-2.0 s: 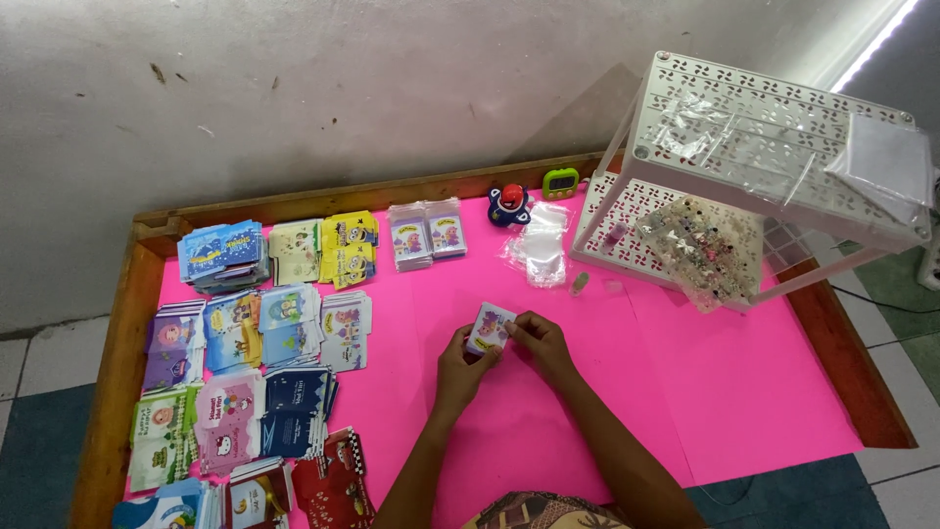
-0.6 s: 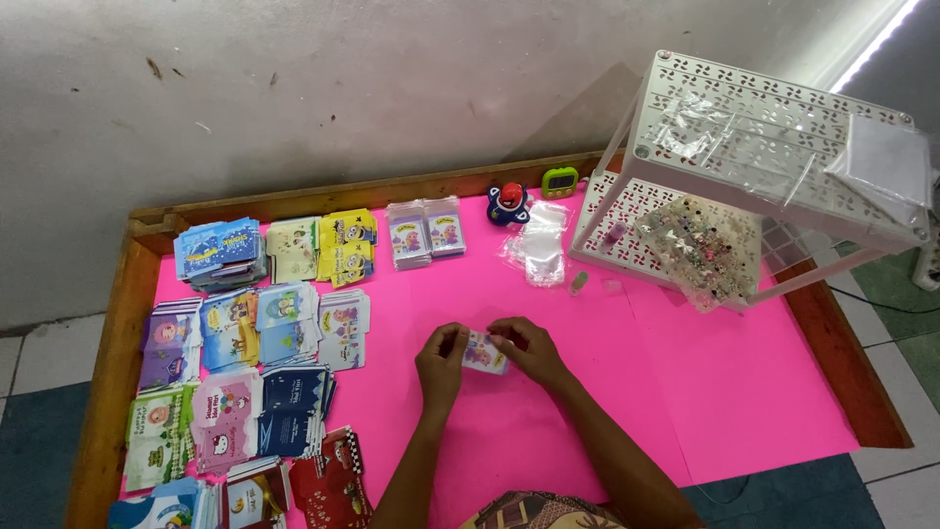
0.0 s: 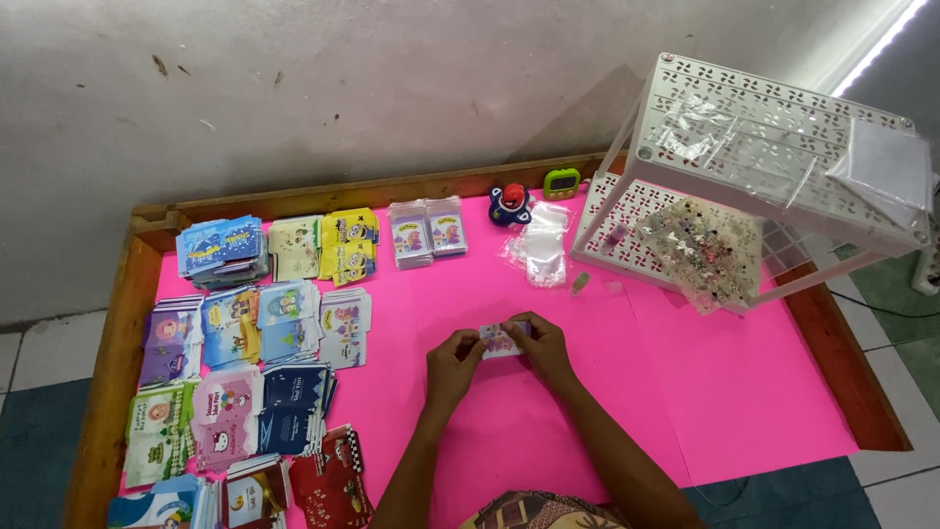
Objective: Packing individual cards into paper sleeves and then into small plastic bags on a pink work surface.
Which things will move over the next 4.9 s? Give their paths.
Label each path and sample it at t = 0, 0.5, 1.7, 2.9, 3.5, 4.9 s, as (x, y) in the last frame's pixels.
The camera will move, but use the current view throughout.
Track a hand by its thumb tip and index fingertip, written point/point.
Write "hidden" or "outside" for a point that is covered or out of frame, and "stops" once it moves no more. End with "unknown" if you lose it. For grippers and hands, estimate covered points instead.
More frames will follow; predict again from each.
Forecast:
folded lilac cartoon paper sleeve: (502, 339) (497, 319) (500, 343) (492, 347) (493, 347) (494, 331)
small clear plastic bag: hidden hidden hidden (480, 312) (451, 300) (448, 305)
left hand: (485, 341)/(480, 339) (484, 337)/(473, 329) (483, 347)/(474, 349) (479, 325)/(464, 312) (456, 317)/(456, 305) (470, 321)/(465, 315)
right hand: (505, 326)/(504, 330) (503, 326)/(509, 316) (527, 305)/(526, 301) (500, 332)/(496, 303) (494, 364)/(498, 329) (498, 328)/(500, 320)

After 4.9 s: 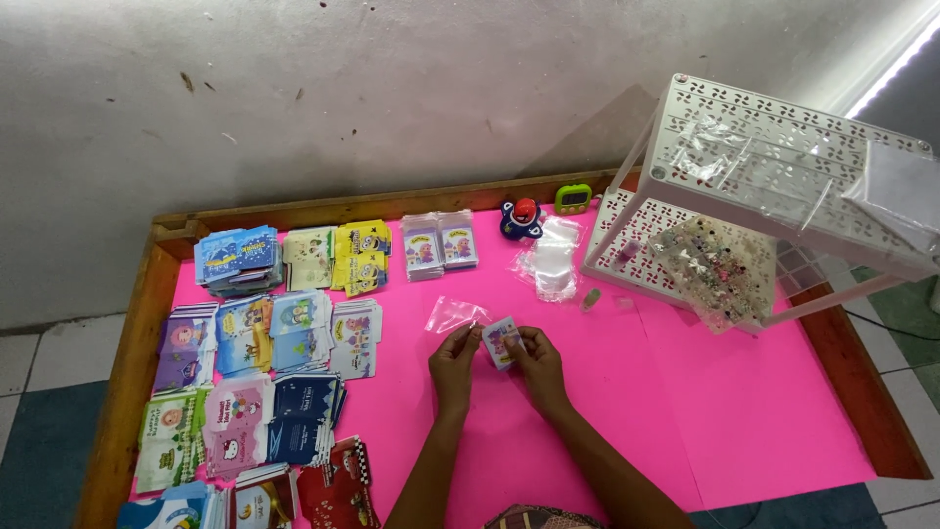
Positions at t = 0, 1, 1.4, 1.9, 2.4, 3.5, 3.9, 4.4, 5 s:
folded lilac cartoon paper sleeve: (502, 342) (499, 349) (490, 340) (493, 329) (487, 328) (486, 325) (490, 322) (492, 323) (495, 356)
small clear plastic bag: (457, 316) (462, 319) (474, 327) (481, 319) (483, 327) (490, 327) (493, 325) (495, 326) (500, 350)
left hand: (478, 332)/(473, 325) (485, 337)/(480, 326) (476, 333)/(472, 323) (495, 342)/(485, 331) (482, 331)/(479, 337) (493, 339)/(489, 341) (498, 341)/(490, 338) (491, 342)/(490, 341) (490, 342)/(487, 337)
right hand: (506, 339)/(508, 332) (500, 339)/(503, 332) (504, 342)/(512, 328) (510, 338)/(524, 329) (510, 340)/(524, 324) (507, 343)/(526, 324) stops

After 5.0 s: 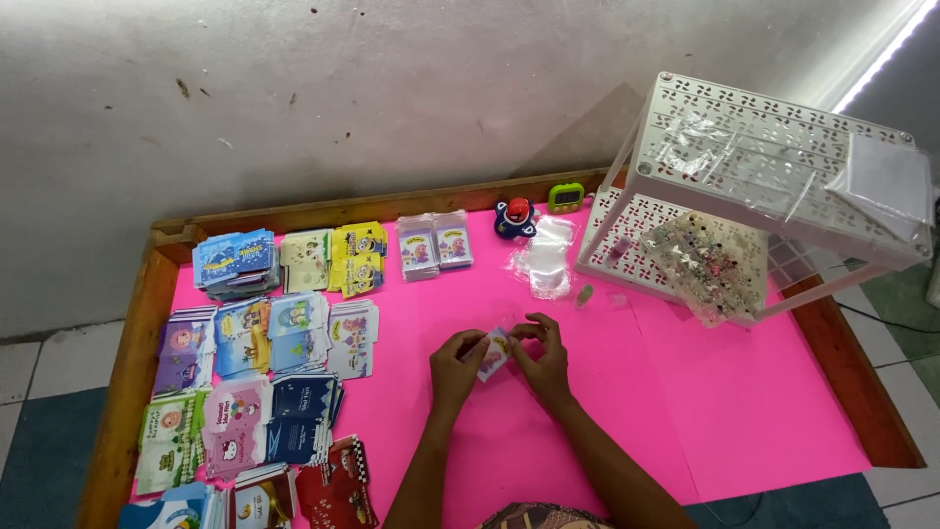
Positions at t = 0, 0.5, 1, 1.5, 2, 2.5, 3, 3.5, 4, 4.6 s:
folded lilac cartoon paper sleeve: (492, 354) (494, 361) (497, 346) (497, 366) (482, 352) (495, 334) (493, 337) (502, 371) (506, 372) (514, 358)
small clear plastic bag: (496, 348) (497, 355) (495, 341) (496, 362) (476, 347) (492, 327) (492, 332) (502, 367) (506, 368) (516, 355)
left hand: (486, 340)/(484, 335) (488, 341)/(487, 339) (486, 339)/(481, 335) (499, 343)/(495, 339) (472, 331)/(470, 327) (483, 339)/(477, 336) (474, 336)/(472, 328) (493, 351)/(495, 350) (496, 350)/(498, 352) (496, 355)/(485, 366)
right hand: (510, 341)/(526, 316) (503, 343)/(523, 315) (514, 331)/(531, 311) (500, 347)/(497, 346) (504, 351)/(501, 352) (512, 333)/(507, 327) (508, 336)/(507, 334) (502, 342)/(503, 341) (503, 341)/(503, 341) (520, 325)/(519, 328)

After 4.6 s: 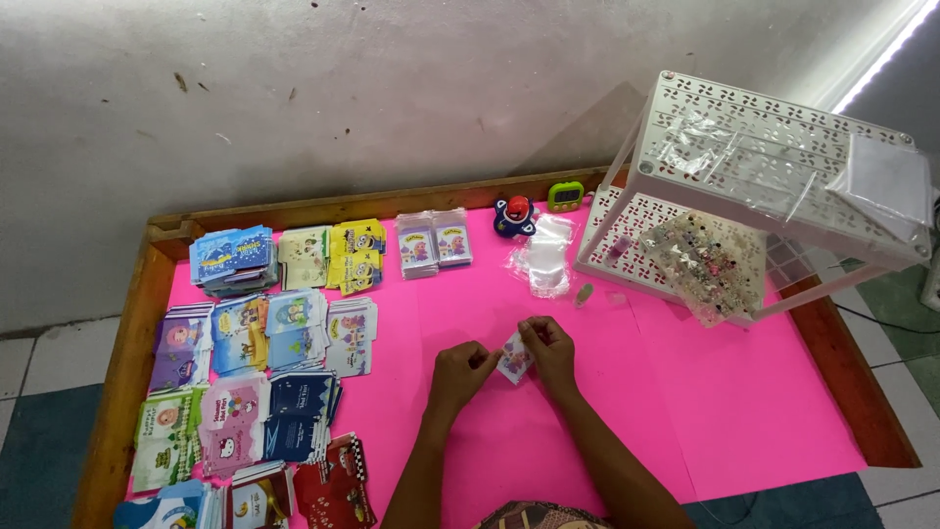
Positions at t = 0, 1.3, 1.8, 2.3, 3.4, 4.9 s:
folded lilac cartoon paper sleeve: (514, 357) (494, 351) (484, 335) (492, 323) (498, 367) (497, 341)
small clear plastic bag: (515, 354) (492, 349) (483, 332) (489, 320) (493, 361) (495, 335)
left hand: (496, 354)/(485, 366) (491, 335)/(480, 327) (479, 328)/(466, 314) (492, 338)/(486, 337) (496, 345)/(492, 341) (476, 332)/(476, 329)
right hand: (520, 324)/(519, 328) (502, 339)/(502, 335) (493, 347)/(496, 345) (504, 340)/(501, 338) (502, 347)/(498, 345) (509, 331)/(504, 334)

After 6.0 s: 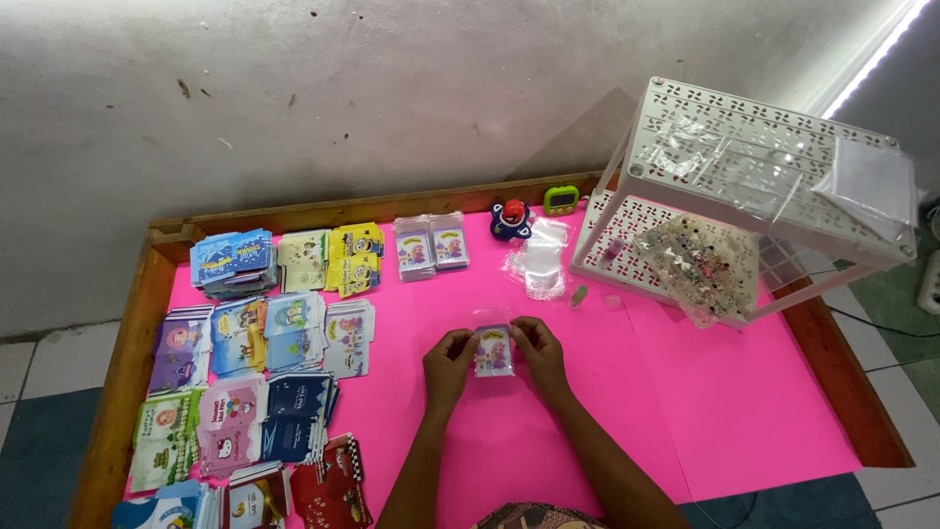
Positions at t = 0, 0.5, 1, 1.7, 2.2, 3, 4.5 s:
folded lilac cartoon paper sleeve: (492, 351) (494, 369) (486, 374) (488, 333) (487, 327) (473, 350) (484, 327)
small clear plastic bag: (492, 344) (494, 360) (486, 367) (488, 327) (487, 323) (473, 347) (482, 321)
left hand: (477, 341)/(476, 337) (479, 342)/(477, 341) (475, 339)/(477, 340) (472, 336)/(471, 331) (473, 337)/(472, 332) (458, 328)/(460, 325) (468, 337)/(466, 334)
right hand: (511, 330)/(508, 325) (502, 341)/(501, 341) (495, 349)/(494, 345) (501, 339)/(500, 339) (499, 341)/(501, 330) (490, 354)/(489, 343) (509, 333)/(504, 329)

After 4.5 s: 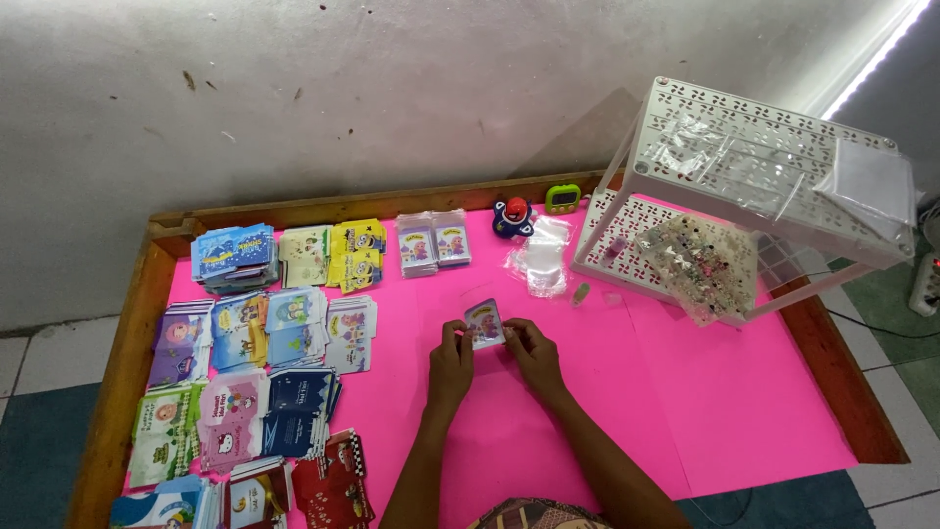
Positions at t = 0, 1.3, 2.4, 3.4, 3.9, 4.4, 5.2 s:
folded lilac cartoon paper sleeve: (483, 325) (452, 239) stops
small clear plastic bag: (482, 319) (452, 235) stops
unfolded lilac cartoon paper sleeve: (348, 335) (348, 335) (348, 335) (348, 335) (346, 328) (348, 327) (501, 360)
left hand: (467, 335)/(465, 332) (473, 332)/(469, 329) (439, 325)/(436, 322) (380, 324)/(368, 317) (365, 323)/(359, 324) (361, 317)/(362, 325) (489, 353)/(471, 324)
right hand: (508, 332)/(503, 328) (465, 243)/(472, 242) (467, 272)/(470, 270) (450, 254)/(449, 247) (488, 340)/(489, 333) (491, 340)/(489, 336) (522, 351)/(524, 348)

